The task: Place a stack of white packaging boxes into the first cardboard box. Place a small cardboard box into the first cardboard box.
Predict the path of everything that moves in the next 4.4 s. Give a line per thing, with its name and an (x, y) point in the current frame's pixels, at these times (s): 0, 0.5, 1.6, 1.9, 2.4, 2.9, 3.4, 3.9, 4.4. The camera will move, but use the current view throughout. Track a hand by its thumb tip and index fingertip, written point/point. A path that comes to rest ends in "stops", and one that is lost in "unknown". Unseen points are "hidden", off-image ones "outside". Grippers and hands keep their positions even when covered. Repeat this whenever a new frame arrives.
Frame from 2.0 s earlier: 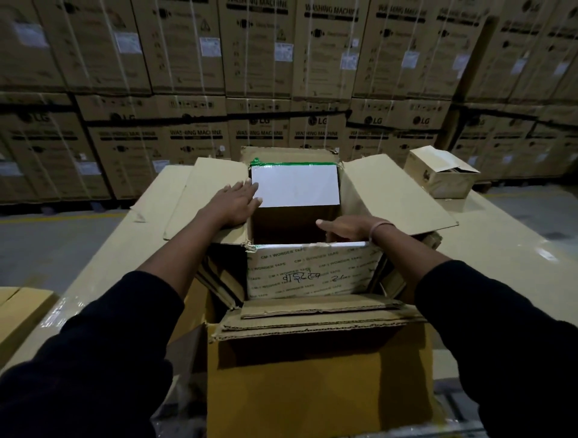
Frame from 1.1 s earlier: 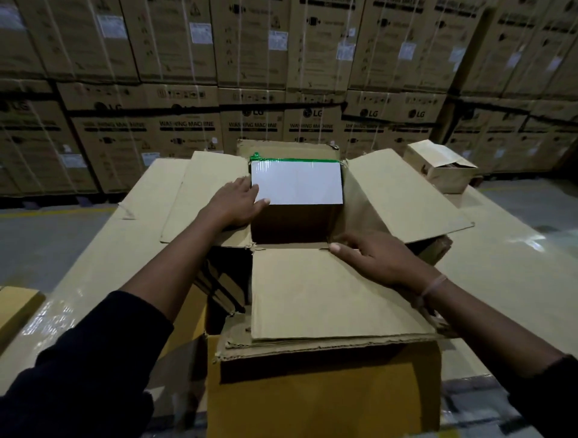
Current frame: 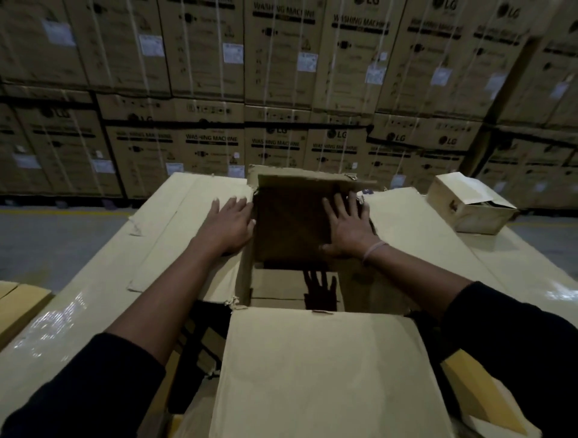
open cardboard box with printed tape: (309, 275) (299, 270) (340, 286) stops
left hand: (253, 218)/(250, 200) (256, 219)/(253, 199) (300, 247)/(284, 218) (453, 274)/(426, 232) outside/(565, 255) (541, 245)/(519, 227) (522, 229)/(509, 216) (493, 181)/(476, 177) (478, 198)/(463, 191)
right hand: (318, 246)/(326, 198) (317, 224)/(325, 183) (396, 266)/(412, 239) (488, 281)/(491, 253) outside outside (561, 232)/(557, 227) (506, 179)/(503, 176) (484, 199)/(487, 193)

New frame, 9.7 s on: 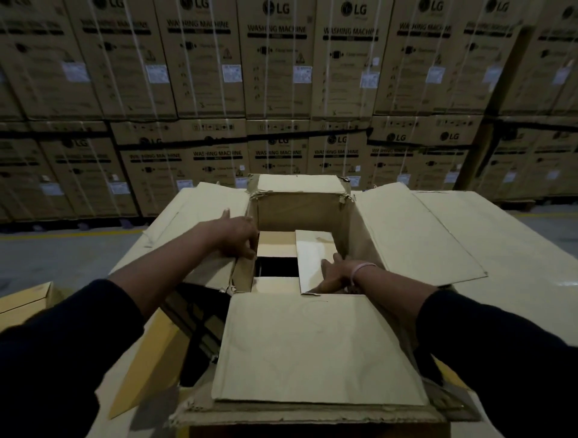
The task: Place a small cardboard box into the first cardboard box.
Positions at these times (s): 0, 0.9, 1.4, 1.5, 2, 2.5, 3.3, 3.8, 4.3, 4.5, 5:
small cardboard box: (294, 265) (298, 263) (300, 252) (302, 251) (304, 250) (305, 250) (298, 250) stops
left hand: (250, 254)/(252, 250) (266, 269)/(269, 261) (285, 225)/(294, 198) (284, 223)/(293, 200) (289, 218)/(293, 204) (308, 237)/(305, 210) (281, 222)/(293, 207) (275, 218)/(287, 207) (276, 219)/(288, 203) (277, 218)/(286, 207) (278, 222)/(285, 204)
right hand: (308, 295)/(321, 260) (317, 280)/(329, 283) (308, 261)/(319, 266) (313, 259)/(327, 269) (320, 272)/(339, 279) (317, 272)/(332, 274) (310, 274)/(315, 269) (310, 283)/(311, 268) (314, 279)/(310, 259) (315, 279)/(310, 260) (312, 285)/(307, 259)

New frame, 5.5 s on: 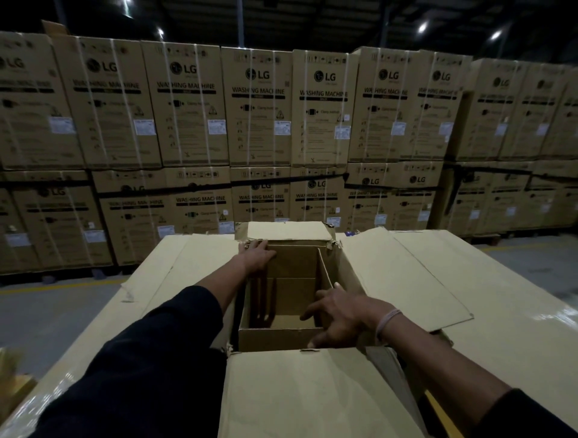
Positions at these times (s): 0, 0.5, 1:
right hand: (308, 342)/(302, 316) (307, 342)/(302, 313) (290, 307)/(293, 281)

